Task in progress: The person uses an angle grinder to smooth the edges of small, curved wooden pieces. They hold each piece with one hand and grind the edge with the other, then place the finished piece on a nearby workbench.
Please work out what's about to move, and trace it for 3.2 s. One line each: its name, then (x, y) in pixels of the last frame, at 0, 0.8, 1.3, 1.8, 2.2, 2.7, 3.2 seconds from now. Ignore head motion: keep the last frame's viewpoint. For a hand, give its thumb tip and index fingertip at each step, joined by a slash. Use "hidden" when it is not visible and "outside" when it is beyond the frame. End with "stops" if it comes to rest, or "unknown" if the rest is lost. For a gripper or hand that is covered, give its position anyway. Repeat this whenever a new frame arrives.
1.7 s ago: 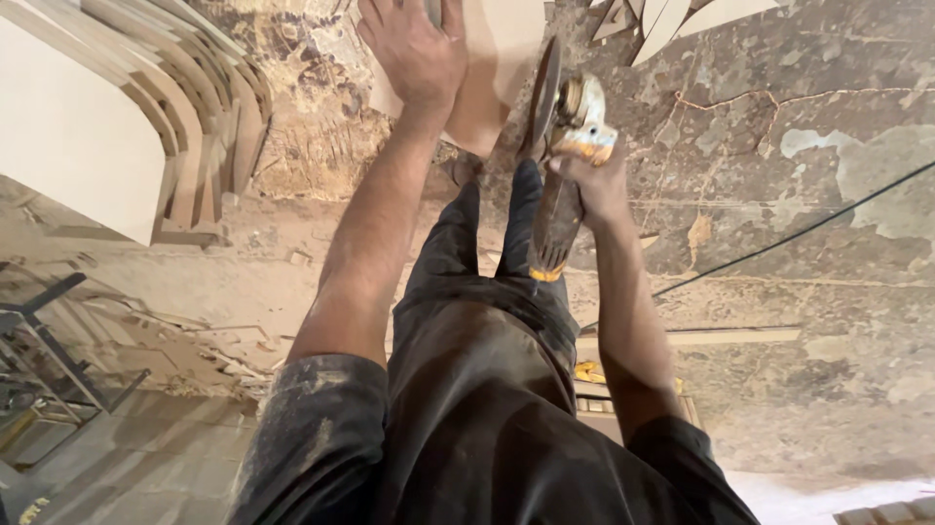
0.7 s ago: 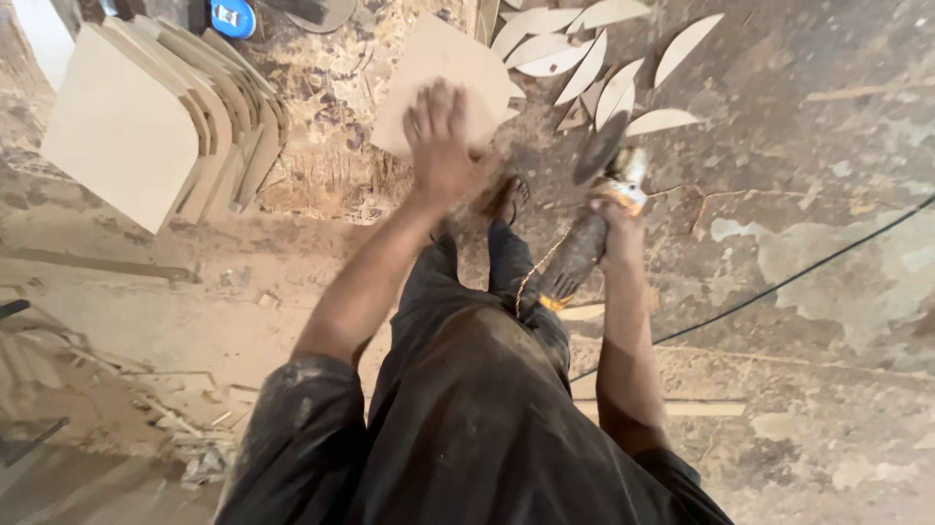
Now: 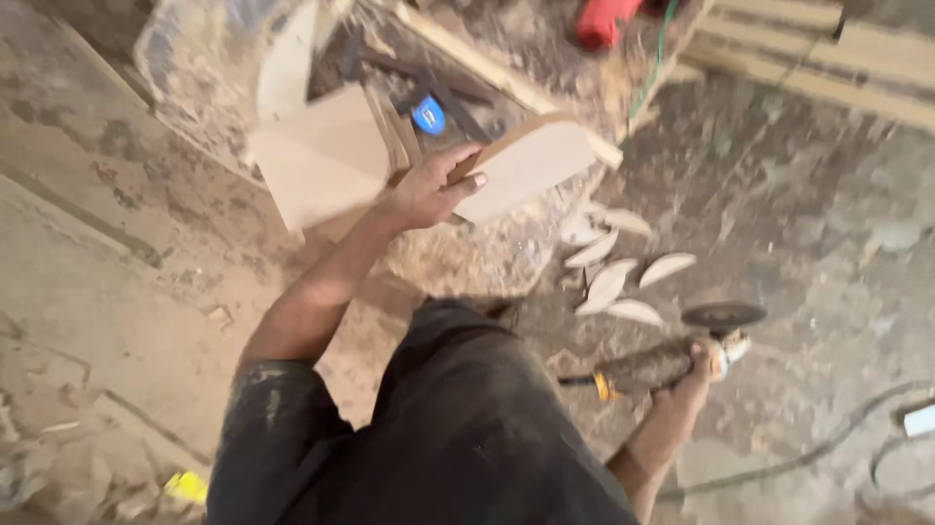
angle grinder: (675, 362) (670, 341) (663, 331) (674, 367) (674, 392) (651, 415) (629, 390)
wooden piece with a rounded corner: (523, 169) outside outside outside outside hidden hidden
wooden piece with a rounded corner: (321, 157) (321, 157) (335, 163) (379, 180) (508, 226) (515, 223) (531, 239)
left hand: (484, 178)/(488, 148) outside (367, 189)/(299, 132) (364, 166)/(324, 163) (472, 205)/(463, 194) (515, 208)/(497, 175) (547, 222)/(549, 195)
right hand: (696, 348)/(692, 338) (704, 319)/(699, 310) (694, 308)/(696, 299) (710, 350)/(714, 343) (716, 385)/(714, 374) (669, 405)/(675, 389) (638, 375)/(644, 356)

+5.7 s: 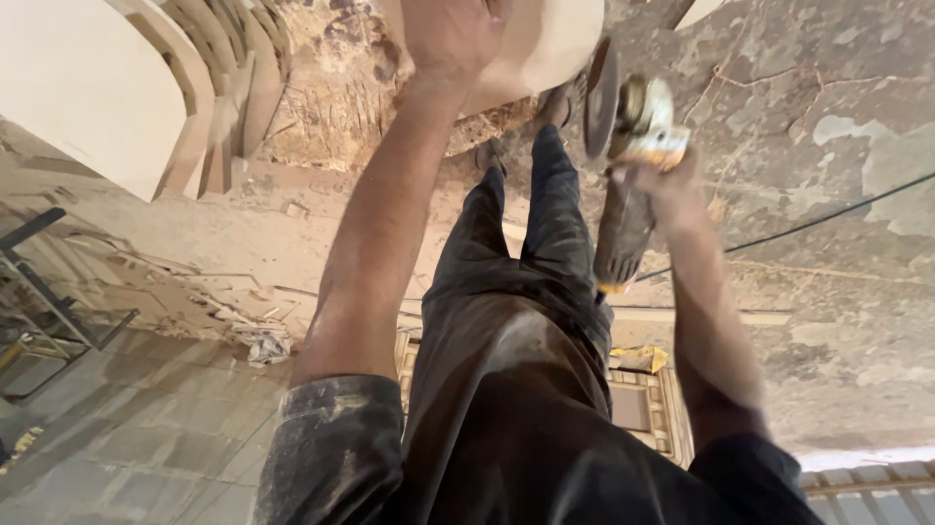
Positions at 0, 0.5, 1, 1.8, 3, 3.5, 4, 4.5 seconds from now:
angle grinder: (633, 182) (650, 148) (620, 195) (690, 88) (674, 110) (651, 140) (602, 182) (592, 179)
right hand: (621, 174)/(634, 143) (631, 139)/(650, 103) (608, 191)/(615, 163) (661, 96)/(685, 31) (659, 105)/(681, 71) (639, 133)/(646, 95) (597, 175)/(599, 150) (583, 165)/(588, 144)

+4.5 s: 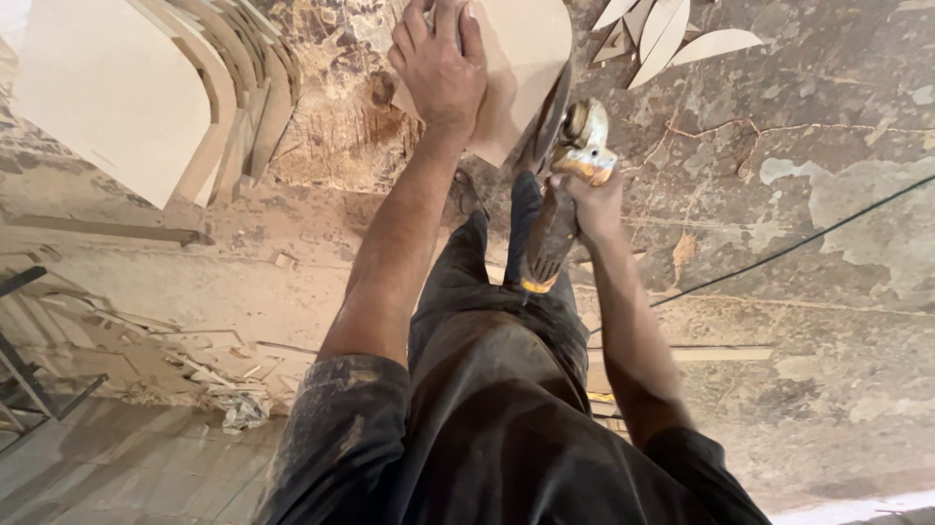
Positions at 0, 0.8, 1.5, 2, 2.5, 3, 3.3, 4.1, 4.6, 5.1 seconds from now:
angle grinder: (567, 193) (661, 133) (658, 118) (618, 172) (546, 221) (621, 144) (626, 137) (548, 220) (560, 189) (590, 233)
wooden piece with a rounded corner: (485, 64) (488, 57) (484, 60) (488, 66) (477, 66) (475, 67) (477, 66) (480, 63) (480, 62) (469, 43)
left hand: (467, 11)/outside (489, 11)/outside (493, 12)/outside (489, 14)/outside (481, 8)/outside (478, 11)/outside (478, 7)/outside (463, 6)/outside (461, 10)/outside outside
right hand: (558, 181)/(561, 162) (638, 136)/(666, 92) (633, 120)/(641, 72) (600, 168)/(621, 130) (535, 210)/(543, 190) (602, 139)/(616, 105) (606, 133)/(619, 92) (541, 204)/(548, 184) (548, 172)/(555, 152) (591, 218)/(597, 196)

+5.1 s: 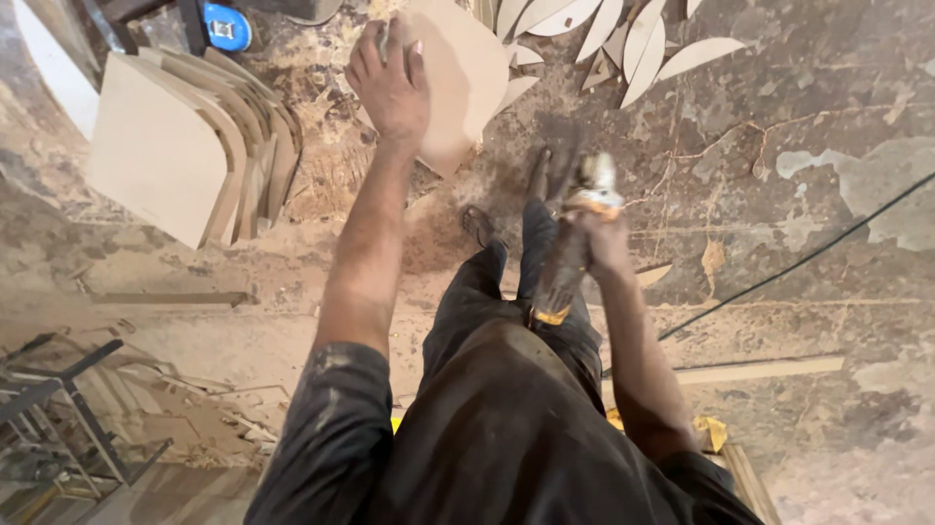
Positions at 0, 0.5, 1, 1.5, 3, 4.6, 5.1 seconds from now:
angle grinder: (577, 233) (708, 185) (763, 167) (749, 144) (661, 166) (558, 194) (536, 204)
wooden piece with a rounded corner: (435, 80) (431, 74) (445, 79) (385, 79) (453, 71) hidden (462, 97)
left hand: (427, 33)/outside (476, 102)/(463, 54) (429, 84)/(430, 24) (357, 48)/(353, 7) (458, 54)/(415, 7) unknown
right hand: (574, 219)/(579, 198) (720, 151)/(719, 134) (801, 126)/(788, 111) (793, 107)/(793, 86) (654, 155)/(653, 120) (547, 185)/(551, 165) (527, 190)/(530, 174)

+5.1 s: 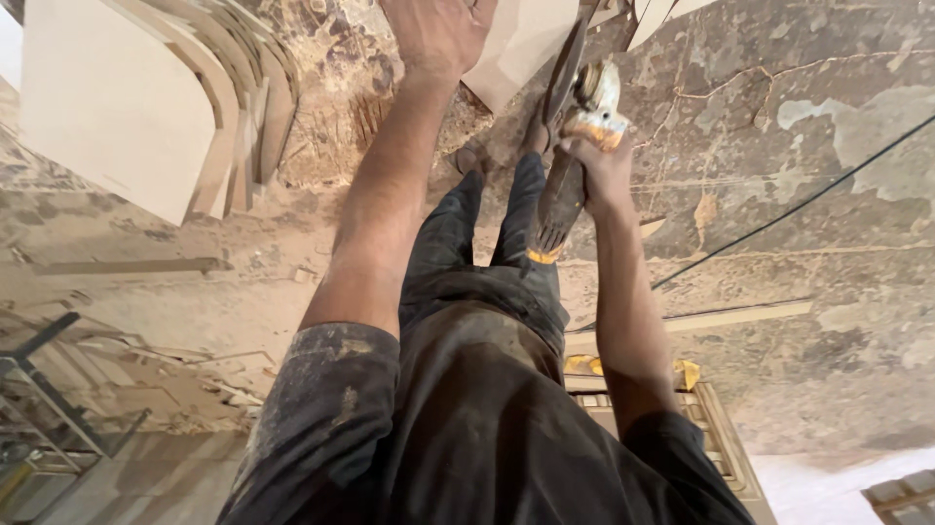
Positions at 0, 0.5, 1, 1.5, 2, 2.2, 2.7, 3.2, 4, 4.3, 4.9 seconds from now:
angle grinder: (577, 160) (537, 192) (655, 188) (798, 134) (833, 104) (804, 86) (773, 84) (772, 127) outside outside (814, 15)
wooden piece with a rounded corner: (494, 29) (488, 10) outside outside outside outside outside outside outside stops
left hand: outside/(440, 9) outside (526, 59)/outside outside outside outside outside unknown
right hand: (567, 144)/(571, 125) (532, 176)/(532, 156) (662, 167)/(662, 149) (846, 88)/(835, 73) (894, 57)/(888, 33) (876, 39)/(868, 18) (839, 6)/outside (869, 25)/(854, 17) outside outside outside

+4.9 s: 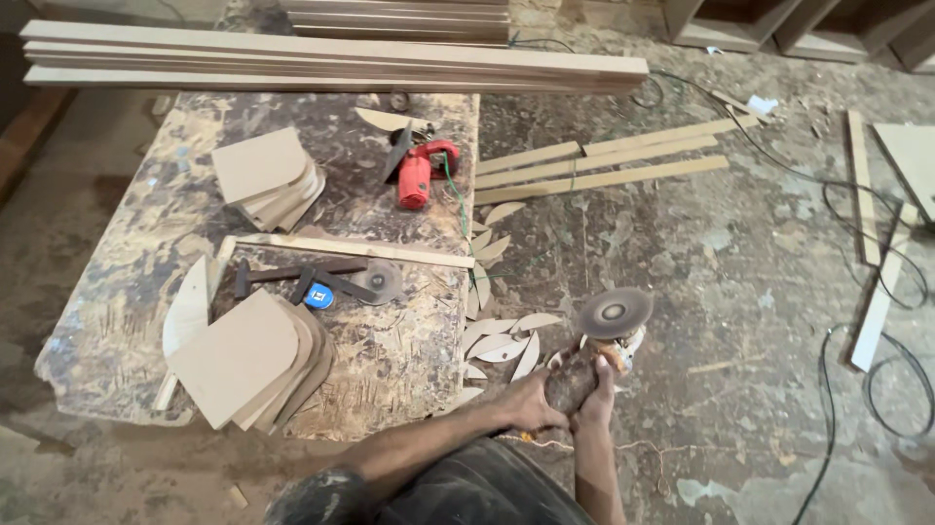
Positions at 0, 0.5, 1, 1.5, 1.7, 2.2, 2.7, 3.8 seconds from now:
angle grinder: (587, 367) (580, 359) (600, 358) (635, 405) (643, 422) (628, 437) (550, 405) (541, 394)
wooden piece with a rounded corner: (234, 357) (234, 357) (234, 357) (334, 341) (387, 346) (427, 347) (439, 359) (442, 358)
left hand: (565, 426)/(553, 378) (553, 422)/(557, 365) (337, 324)/(296, 308) (336, 352)/(284, 334) (399, 350)/(369, 320) (438, 348)/(411, 327) (451, 354)/(423, 328) (453, 352)/(426, 327)
right hand: (601, 358)/(584, 342) (586, 355)/(586, 334) (610, 348)/(611, 334) (646, 393)/(646, 376) (654, 408)/(651, 389) (627, 420)/(624, 399) (540, 401)/(536, 384) (530, 396)/(531, 369)

